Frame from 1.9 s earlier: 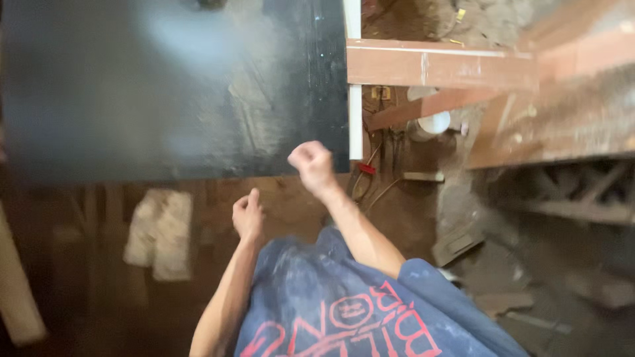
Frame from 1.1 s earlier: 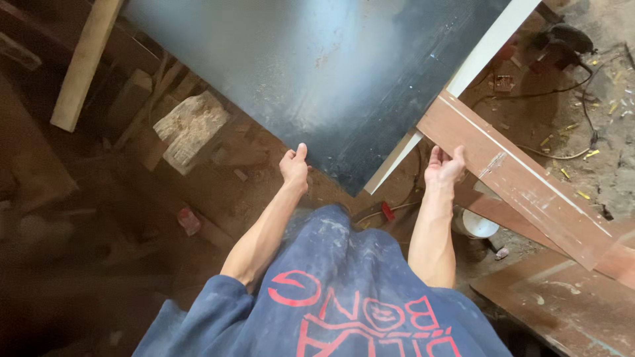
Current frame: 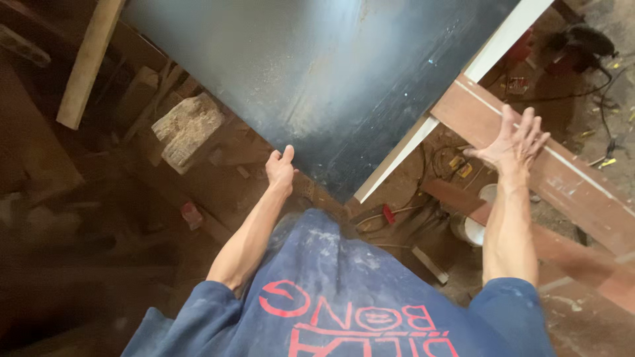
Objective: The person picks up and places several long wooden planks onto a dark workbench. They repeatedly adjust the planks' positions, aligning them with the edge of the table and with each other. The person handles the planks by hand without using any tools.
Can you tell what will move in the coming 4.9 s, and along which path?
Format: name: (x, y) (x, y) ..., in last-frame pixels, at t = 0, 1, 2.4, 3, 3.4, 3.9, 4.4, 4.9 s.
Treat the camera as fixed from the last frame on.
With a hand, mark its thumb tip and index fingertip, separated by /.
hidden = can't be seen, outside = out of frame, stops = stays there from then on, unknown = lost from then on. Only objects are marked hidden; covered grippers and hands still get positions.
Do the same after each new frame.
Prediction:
brown plank with white stripe: (541, 174) (543, 168) (478, 131) stops
reddish-brown plank: (556, 253) (556, 253) (556, 253) outside outside (436, 348) (293, 145) (232, 152)
large black panel: (322, 74) (330, 84) (335, 54) stops
left hand: (291, 147)/(290, 158) (301, 153)/(298, 167) (387, 176)/(375, 179) (457, 230)/(449, 228) (503, 229)/(497, 206) (467, 208)/(460, 184) (325, 155)/(321, 143) (193, 122)/(215, 132)
right hand: (467, 156)/(512, 106) (470, 153)/(505, 108) (584, 210)/(590, 229) outside outside outside (333, 151)/(344, 128) (347, 170)/(360, 175)

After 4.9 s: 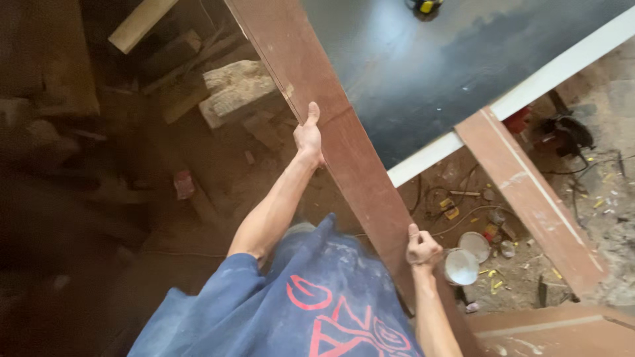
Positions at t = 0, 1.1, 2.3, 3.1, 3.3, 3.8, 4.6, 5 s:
reddish-brown plank: (345, 159) (345, 142) (498, 282) outside (628, 271) (589, 265) (559, 249) (538, 215)
large black panel: (437, 64) (417, 72) (409, 103) (399, 70) (400, 71) (396, 75) (449, 76) (436, 79)
left hand: (313, 102)/(310, 120) (352, 80)/(331, 80) (351, 92)/(343, 87) (365, 114)/(357, 108) (366, 116)/(359, 111) (359, 121)/(357, 118) (353, 123)/(348, 121) (350, 121)/(346, 123)
right hand: (410, 226)/(413, 235) (380, 203)/(382, 217) (459, 199)/(459, 222) (516, 243)/(497, 240) (510, 241)/(500, 240) (499, 236)/(493, 237) (503, 219)/(498, 218) (468, 201)/(464, 201)

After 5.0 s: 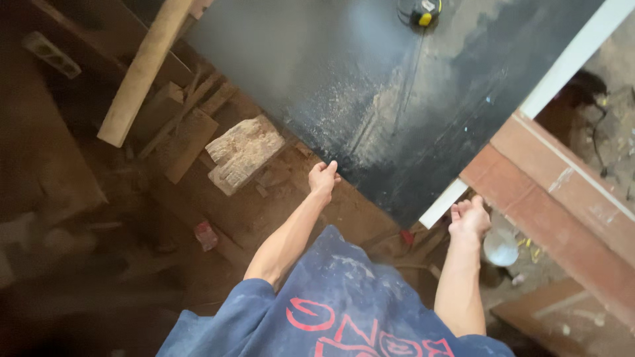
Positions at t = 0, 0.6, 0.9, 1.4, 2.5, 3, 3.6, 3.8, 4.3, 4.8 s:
reddish-brown plank: (551, 228) (466, 176) stops
brown plank with small white patch: hidden hidden hidden hidden (56, 5) (56, 5) (88, 19) (98, 19) (78, 6) (19, 10)
large black panel: (397, 84) (354, 90) (377, 61) stops
left hand: (334, 163)/(332, 164) (349, 158)/(347, 163) (326, 176)/(324, 179) (192, 165)/(189, 166) (170, 56)/(137, 33) (168, 58)/(141, 39) (93, 72)/(90, 73) (90, 106)/(93, 111) (94, 139)/(96, 150) (77, 50)/(29, 36)
right hand: (478, 192)/(475, 193) (460, 200)/(462, 201) (441, 204)/(450, 204) (284, 156)/(287, 153) outside outside (120, 34)/(127, 20) (128, 34)/(134, 25) (122, 27)/(124, 26) (67, 26)/(69, 26)

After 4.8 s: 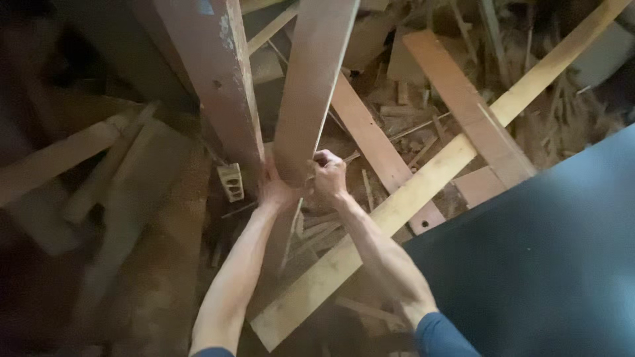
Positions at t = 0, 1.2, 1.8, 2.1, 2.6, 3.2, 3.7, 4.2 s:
brown plank with small white patch: (298, 149) (515, 294) outside outside outside outside outside outside
left hand: (309, 194)/(267, 153) (430, 267)/(434, 252) (510, 331)/(498, 323) (531, 346)/(516, 327) (560, 318)/(565, 315) (567, 319)/(567, 318) outside/(529, 322) outside/(550, 356)
right hand: (312, 162)/(312, 161) (544, 315)/(503, 275) outside outside outside outside outside outside

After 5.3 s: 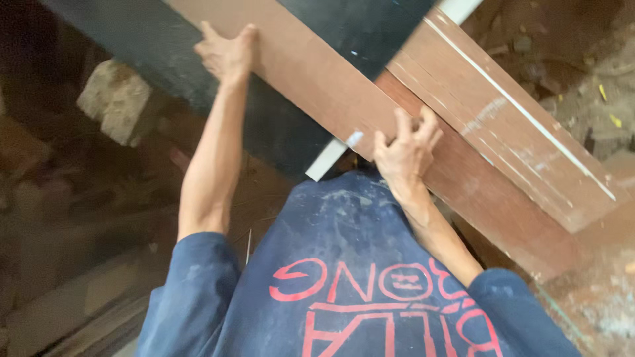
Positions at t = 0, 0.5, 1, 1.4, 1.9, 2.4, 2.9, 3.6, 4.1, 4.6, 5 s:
brown plank with small white patch: (288, 58) (287, 58) (263, 47) (241, 26) (237, 17) (231, 21) (285, 61) (232, 19) (206, 1) (213, 5) (220, 17)
left hand: (254, 34)/(201, 26) (265, 28)/(209, 23) (273, 9)/(205, 18) (273, 15)/(205, 22) (272, 13)/(204, 18) (270, 16)/(202, 21) (280, 19)/(216, 19) (266, 10)/(200, 13) outside/(189, 6) outside/(190, 0) (261, 0)/(196, 9)
right hand: (380, 136)/(400, 113) (357, 154)/(365, 104) (357, 149)/(368, 103) (357, 145)/(368, 105) (356, 150)/(366, 107) (355, 154)/(365, 111) (358, 149)/(370, 114) (347, 144)/(357, 103) (347, 134)/(353, 89) (346, 132)/(352, 85) (351, 138)/(360, 88)

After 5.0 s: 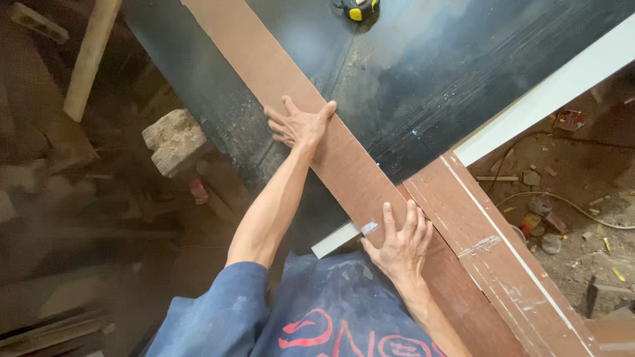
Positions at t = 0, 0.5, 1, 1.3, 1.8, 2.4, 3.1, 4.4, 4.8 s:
brown plank with small white patch: (298, 109) (331, 157) (334, 152) (333, 148) (336, 140) (328, 110) (323, 117) (329, 118) (316, 101)
black and yellow tape measure: (358, 7) (358, 7) (358, 7) (358, 7) (358, 7) (358, 7) (358, 7) (386, 3) (404, 42)
left hand: (333, 108)/(282, 95) (350, 140)/(315, 101) (347, 148)/(316, 101) (353, 144)/(320, 95) (360, 138)/(326, 95) (345, 93)/(318, 81) (340, 101)/(314, 89) (359, 125)/(324, 90) (357, 120)/(322, 81)
right hand: (365, 240)/(387, 203) (368, 256)/(393, 224) (369, 259)/(394, 226) (375, 255)/(399, 225) (382, 250)/(406, 219) (379, 250)/(405, 224) (384, 251)/(408, 225) (376, 25)/outside (387, 56)/(408, 29)

